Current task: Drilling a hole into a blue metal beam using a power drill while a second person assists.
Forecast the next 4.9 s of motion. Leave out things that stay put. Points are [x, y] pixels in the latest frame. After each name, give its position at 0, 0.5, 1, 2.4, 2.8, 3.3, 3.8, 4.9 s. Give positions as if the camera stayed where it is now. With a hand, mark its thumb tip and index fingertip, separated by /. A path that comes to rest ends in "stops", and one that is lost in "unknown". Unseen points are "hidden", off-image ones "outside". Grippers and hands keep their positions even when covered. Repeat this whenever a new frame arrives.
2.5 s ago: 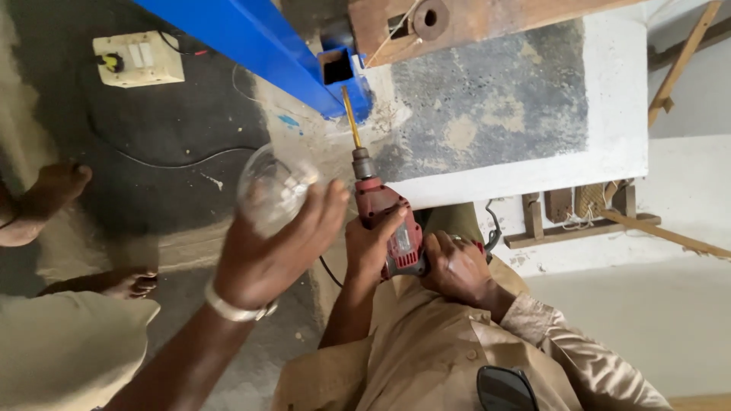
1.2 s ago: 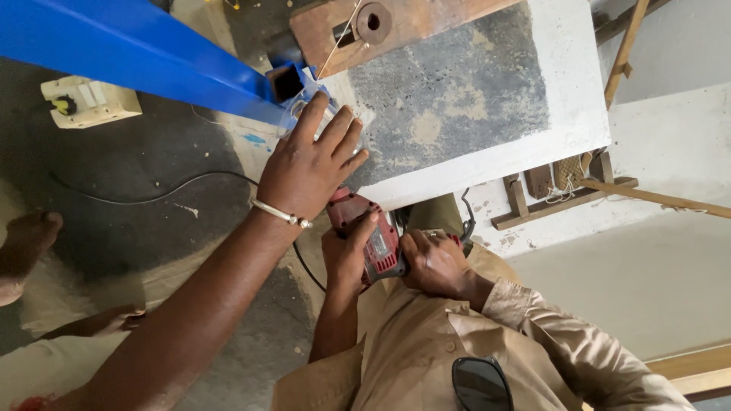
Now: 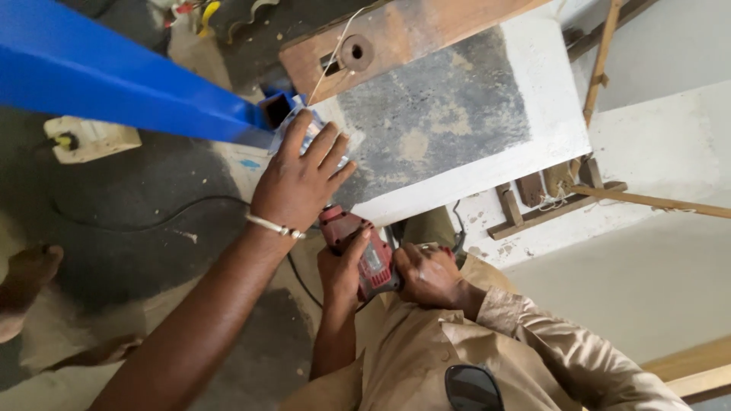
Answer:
left hand: [330, 164]/[342, 137] [335, 173]/[355, 145] [339, 162]/[358, 133] [340, 169]/[350, 141] [336, 176]/[359, 149] [331, 173]/[349, 150] [331, 172]/[348, 149] [339, 151]/[360, 127]
right hand: [404, 282]/[404, 261] [397, 275]/[396, 254] [395, 277]/[396, 254] [405, 283]/[405, 261] [399, 285]/[399, 259] [388, 279]/[394, 262] stops

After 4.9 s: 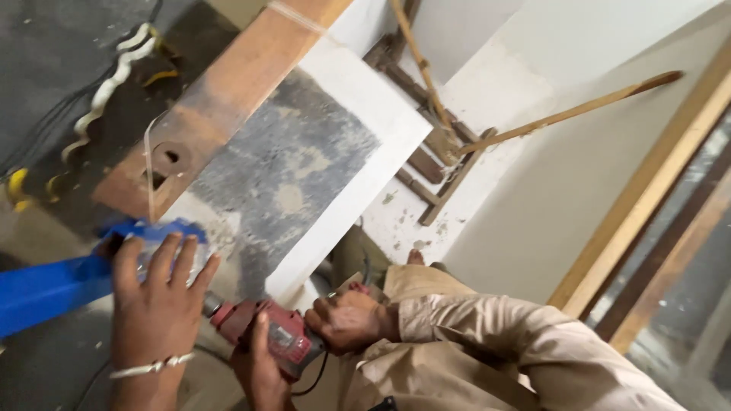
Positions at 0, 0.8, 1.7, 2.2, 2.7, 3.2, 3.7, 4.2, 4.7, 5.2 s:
red power drill: [263, 330] [275, 333] [258, 330] [258, 328] [259, 333] [276, 335] [283, 327] stops
left hand: [186, 270]/[192, 239] [210, 281]/[204, 250] [189, 274]/[187, 241] [195, 276]/[193, 250] [193, 276]/[190, 245] [204, 287]/[208, 253] [212, 277]/[215, 246] [212, 270]/[208, 244] [206, 270]/[200, 242] [212, 274]/[209, 245]
right hand: [327, 334]/[319, 317] [342, 334]/[332, 314] [332, 323]/[324, 312] [329, 328]/[323, 312] [329, 327]/[324, 313] [339, 330]/[327, 311] [348, 326]/[339, 307] [344, 331]/[325, 299] [354, 319]/[341, 304] [345, 327]/[334, 303]

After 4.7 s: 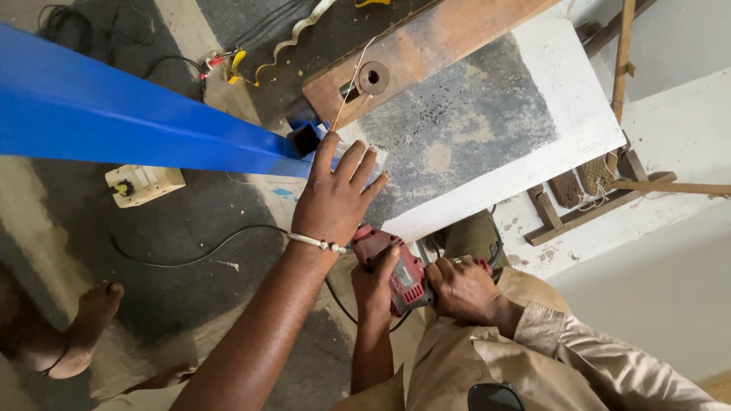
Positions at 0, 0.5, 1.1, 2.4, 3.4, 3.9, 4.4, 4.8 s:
left hand: [363, 180]/[368, 155] [366, 185]/[373, 160] [359, 180]/[370, 153] [357, 176]/[365, 150] [355, 180]/[366, 155] [347, 175]/[369, 149] [397, 264]/[391, 253] [415, 265]/[411, 258]
right hand: [439, 291]/[435, 271] [431, 293]/[431, 267] [434, 289]/[435, 276] [428, 292]/[425, 274] [431, 293]/[428, 273] [422, 297]/[423, 270] [436, 320]/[429, 278] [437, 327]/[445, 269]

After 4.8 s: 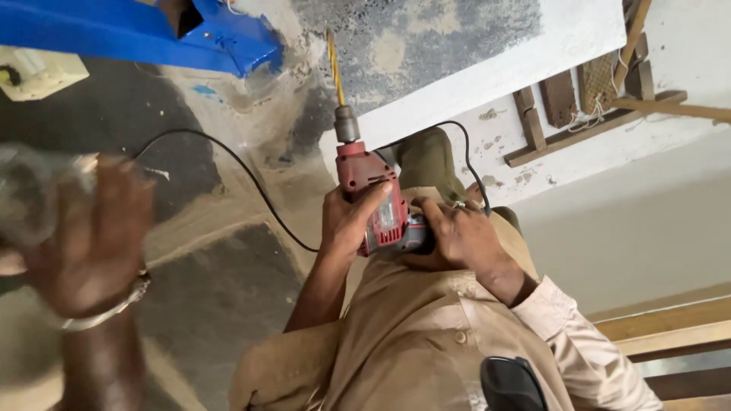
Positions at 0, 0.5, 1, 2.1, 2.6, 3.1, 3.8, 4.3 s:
red power drill: [365, 185] [373, 192] [410, 188] [318, 199] [337, 200] [336, 197] [335, 194] [330, 191]
left hand: [384, 186]/[382, 179] [391, 194]/[374, 186] [370, 214]/[338, 196] [342, 217]/[322, 203] [376, 248]/[331, 213] [387, 219]/[342, 204] [394, 221]/[354, 204] [357, 211]/[348, 190]
right hand: [405, 254]/[421, 194] [430, 227]/[424, 199] [453, 206]/[447, 202] [317, 211]/[312, 175] [327, 191]/[324, 184] [312, 182]/[314, 179] [299, 178]/[302, 174] [296, 175]/[301, 174]

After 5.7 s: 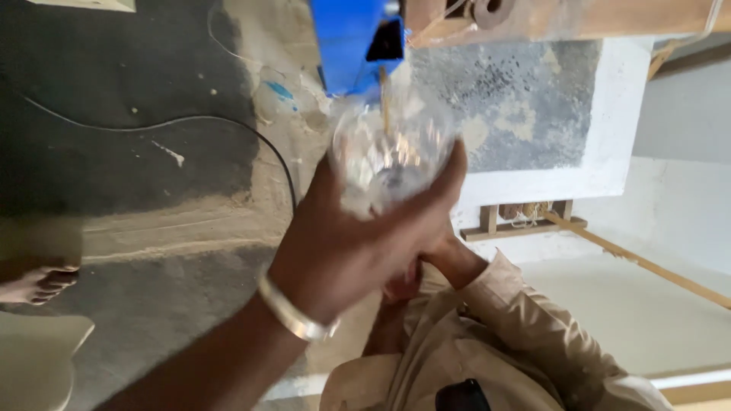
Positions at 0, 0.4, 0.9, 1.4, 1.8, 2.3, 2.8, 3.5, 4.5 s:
red power drill: [400, 274] [401, 251] [394, 254] [393, 231] [392, 220] [390, 228] [377, 252] [393, 233] [374, 249]
left hand: [370, 155]/[443, 139] [394, 128]/[455, 112] [410, 139]/[441, 134] [343, 216]/[368, 166] [151, 130]/[132, 89] [158, 102]/[229, 128] [229, 255]/[265, 290] [355, 29]/[451, 44] [213, 285]/[245, 293]
right hand: [392, 193]/[381, 180] [388, 214]/[379, 209] [384, 213]/[375, 210] [377, 214]/[372, 209] [373, 205]/[371, 199] [374, 222]/[379, 216] [370, 233]/[378, 223] [374, 233]/[383, 226] [372, 223]/[367, 217]

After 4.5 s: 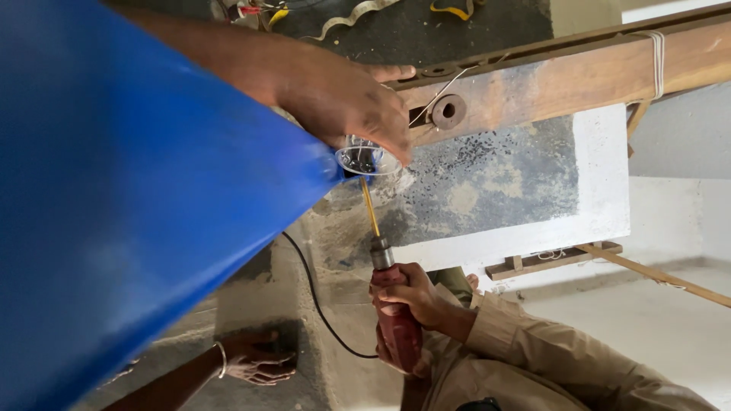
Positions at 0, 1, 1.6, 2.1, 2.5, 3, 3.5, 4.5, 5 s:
left hand: [256, 351]/[285, 356] [258, 343]/[285, 353] [253, 350]/[284, 362] [255, 345]/[284, 355] [253, 343]/[282, 358] [253, 347]/[284, 357] [261, 337]/[286, 349] stops

